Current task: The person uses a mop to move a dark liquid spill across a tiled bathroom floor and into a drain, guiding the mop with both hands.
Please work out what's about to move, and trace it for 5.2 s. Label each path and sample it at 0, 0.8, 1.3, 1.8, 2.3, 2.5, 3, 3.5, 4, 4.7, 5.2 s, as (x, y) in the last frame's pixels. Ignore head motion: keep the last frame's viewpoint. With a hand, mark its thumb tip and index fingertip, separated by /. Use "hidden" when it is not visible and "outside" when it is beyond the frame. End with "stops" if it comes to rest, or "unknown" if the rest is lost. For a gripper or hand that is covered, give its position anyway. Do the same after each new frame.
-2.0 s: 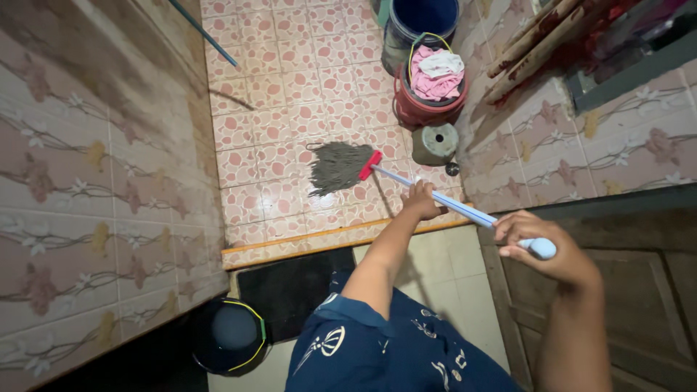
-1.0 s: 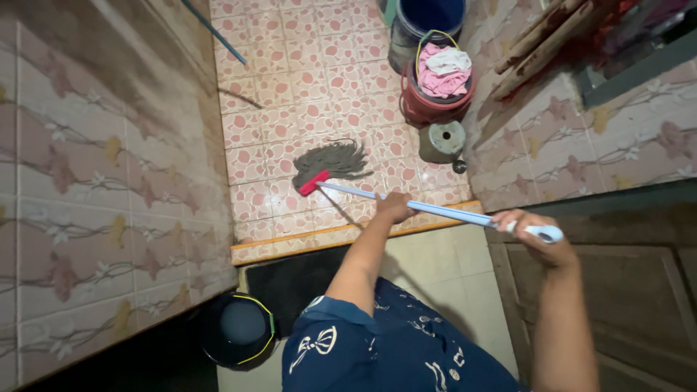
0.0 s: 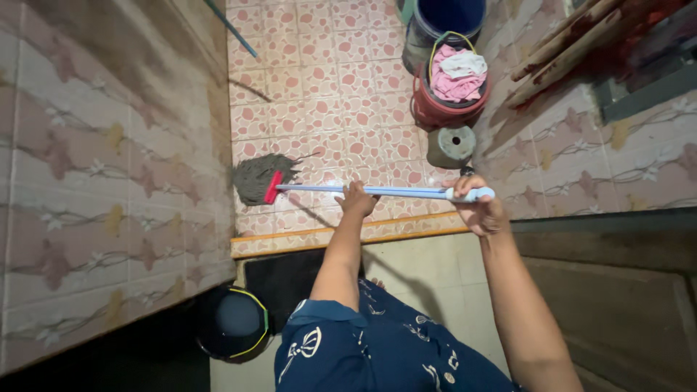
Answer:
string mop with light blue handle and red clamp: (334, 189) (435, 150) (389, 154) (315, 156) (338, 157) (364, 148) (438, 128) (431, 131) (371, 126) (296, 123) (323, 117)
left hand: (381, 195)/(360, 181) (472, 179)/(460, 165) (429, 177)/(416, 167) (349, 169)/(340, 160) (367, 167)/(356, 159) (390, 166)/(381, 156) (455, 153)/(450, 142) (452, 157)/(447, 148) (401, 150)/(396, 141) (319, 144)/(316, 133) (352, 139)/(345, 128)
right hand: (486, 199)/(466, 197) (603, 219)/(588, 223) (524, 205)/(521, 212) (415, 182)/(419, 187) (434, 186)/(440, 188) (464, 189)/(470, 191) (534, 193)/(541, 197) (529, 190)/(527, 199) (465, 177)/(466, 185) (371, 161)/(375, 161) (405, 152)/(408, 153)

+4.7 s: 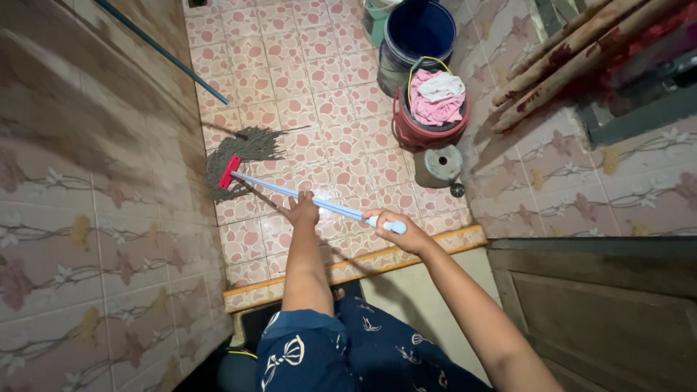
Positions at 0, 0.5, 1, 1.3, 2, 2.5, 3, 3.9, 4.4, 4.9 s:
string mop with light blue handle and red clamp: (290, 193) (318, 182) (361, 163) (392, 156) (380, 161) (311, 158) (272, 171) (352, 117) (400, 105) (395, 105)
left hand: (315, 203)/(311, 191) (349, 194)/(339, 182) (391, 182)/(383, 169) (413, 182)/(410, 168) (408, 186)/(410, 179) (336, 174)/(337, 170) (296, 183)/(300, 175) (381, 139)/(374, 128) (424, 133)/(423, 127) (422, 130)/(423, 128)
right hand: (376, 233)/(380, 232) (410, 221)/(414, 221) (448, 223)/(452, 222) (461, 227)/(464, 227) (471, 232)/(470, 238) (384, 213)/(387, 218) (350, 210)/(354, 211) (437, 164)/(439, 164) (475, 154)/(475, 158) (483, 155)/(481, 164)

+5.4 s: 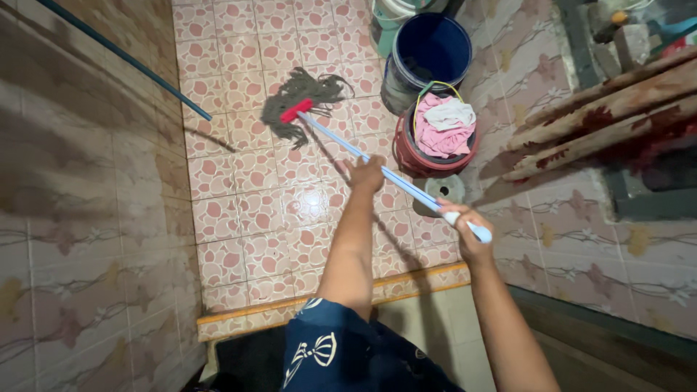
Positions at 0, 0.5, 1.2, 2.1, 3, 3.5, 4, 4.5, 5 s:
string mop with light blue handle and red clamp: (356, 151) (277, 159) (338, 146) (395, 163) (334, 162) (272, 111) (220, 83) (221, 72) (229, 57)
left hand: (380, 164)/(382, 160) (299, 173)/(301, 161) (366, 163)/(362, 150) (421, 182)/(420, 179) (362, 174)/(358, 168) (309, 135)/(308, 126) (255, 106)/(259, 99) (260, 98)/(261, 91) (275, 84)/(265, 75)
right hand: (458, 220)/(455, 227) (370, 211)/(371, 212) (428, 217)/(431, 215) (488, 232)/(486, 240) (419, 215)/(419, 221) (349, 154)/(350, 161) (289, 120)/(292, 125) (290, 108)/(293, 111) (303, 83)/(307, 85)

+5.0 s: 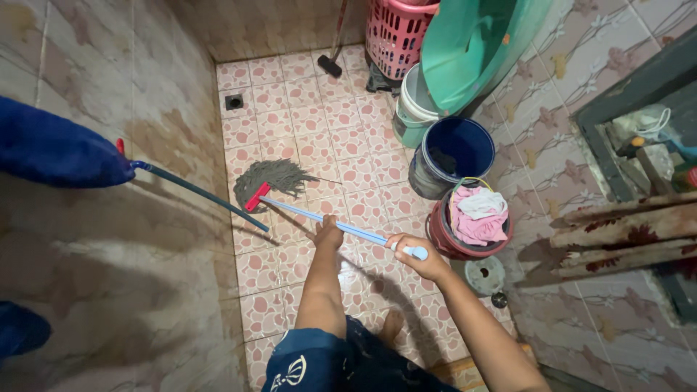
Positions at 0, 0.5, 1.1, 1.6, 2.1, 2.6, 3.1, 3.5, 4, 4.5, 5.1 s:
string mop with light blue handle and red clamp: (316, 217) (359, 182) (429, 149) (405, 158) (328, 144) (284, 154) (337, 133) (379, 125) (386, 134) (326, 134) (278, 133)
left hand: (348, 224)/(336, 213) (389, 195)/(379, 182) (453, 171)/(449, 168) (440, 175)/(439, 172) (359, 166)/(357, 157) (318, 169)/(312, 160) (374, 157)/(363, 142) (408, 157)/(400, 144) (417, 167)/(415, 163) (364, 163)/(361, 157) (304, 150)/(306, 146)
right hand: (396, 255)/(399, 256) (451, 216)/(451, 215) (511, 187)/(513, 190) (534, 164)/(525, 174) (406, 162)/(405, 172) (361, 156)/(364, 164) (410, 145)/(413, 152) (429, 161)/(431, 166) (453, 162)/(449, 164) (399, 164)/(396, 171) (337, 164)/(339, 167)

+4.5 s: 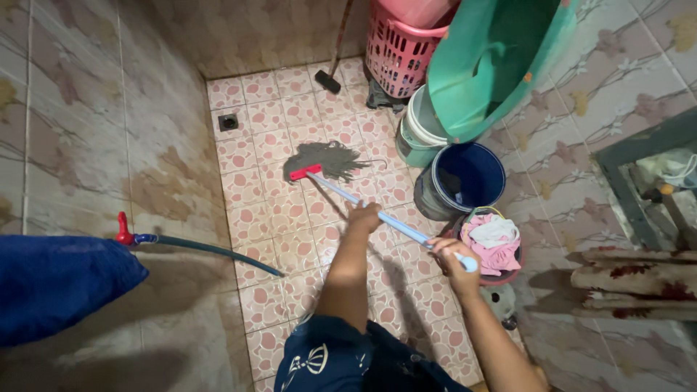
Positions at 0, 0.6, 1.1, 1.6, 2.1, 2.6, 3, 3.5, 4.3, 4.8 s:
string mop with light blue handle and red clamp: (351, 198) (299, 199) (305, 201) (344, 147) (405, 127) (393, 151) (351, 170) (305, 203) (379, 189) (417, 193)
left hand: (388, 220)/(383, 210) (323, 207)/(323, 201) (342, 208)/(330, 197) (376, 159)/(364, 148) (426, 145)/(424, 137) (425, 176)/(424, 166) (386, 183)/(380, 171) (344, 210)/(332, 198) (419, 211)/(405, 189) (448, 215)/(442, 204)
right hand: (445, 249)/(442, 255) (374, 246)/(376, 248) (401, 208)/(402, 211) (428, 157)/(431, 161) (474, 159)/(478, 161) (497, 166)/(493, 173) (454, 178)/(453, 185) (405, 194)/(404, 200) (487, 214)/(487, 221) (511, 236)/(510, 240)

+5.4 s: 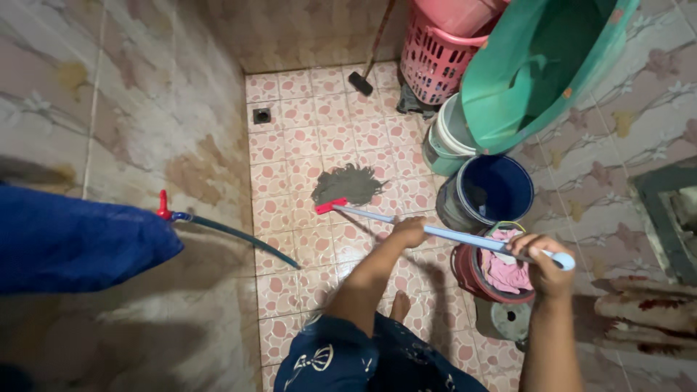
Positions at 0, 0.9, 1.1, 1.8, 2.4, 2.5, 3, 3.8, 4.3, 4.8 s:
string mop with light blue handle and red clamp: (389, 220) (332, 250) (351, 249) (459, 243) (445, 265) (430, 269) (363, 291) (392, 292) (468, 282) (479, 301)
left hand: (434, 234)/(427, 220) (374, 258)/(359, 238) (391, 259)/(376, 237) (484, 259)/(482, 240) (483, 272)/(479, 260) (469, 271)/(463, 258) (401, 280)/(396, 270) (432, 296)/(416, 266) (506, 297)/(495, 264) (521, 308)/(514, 296)
right hand: (533, 249)/(527, 255) (443, 271)/(445, 274) (466, 277)/(466, 280) (577, 305)/(582, 315) (604, 311)/(605, 317) (588, 309)/(589, 315) (499, 301)/(500, 302) (542, 317)/(542, 320) (636, 366)/(639, 368) (669, 383)/(664, 383)

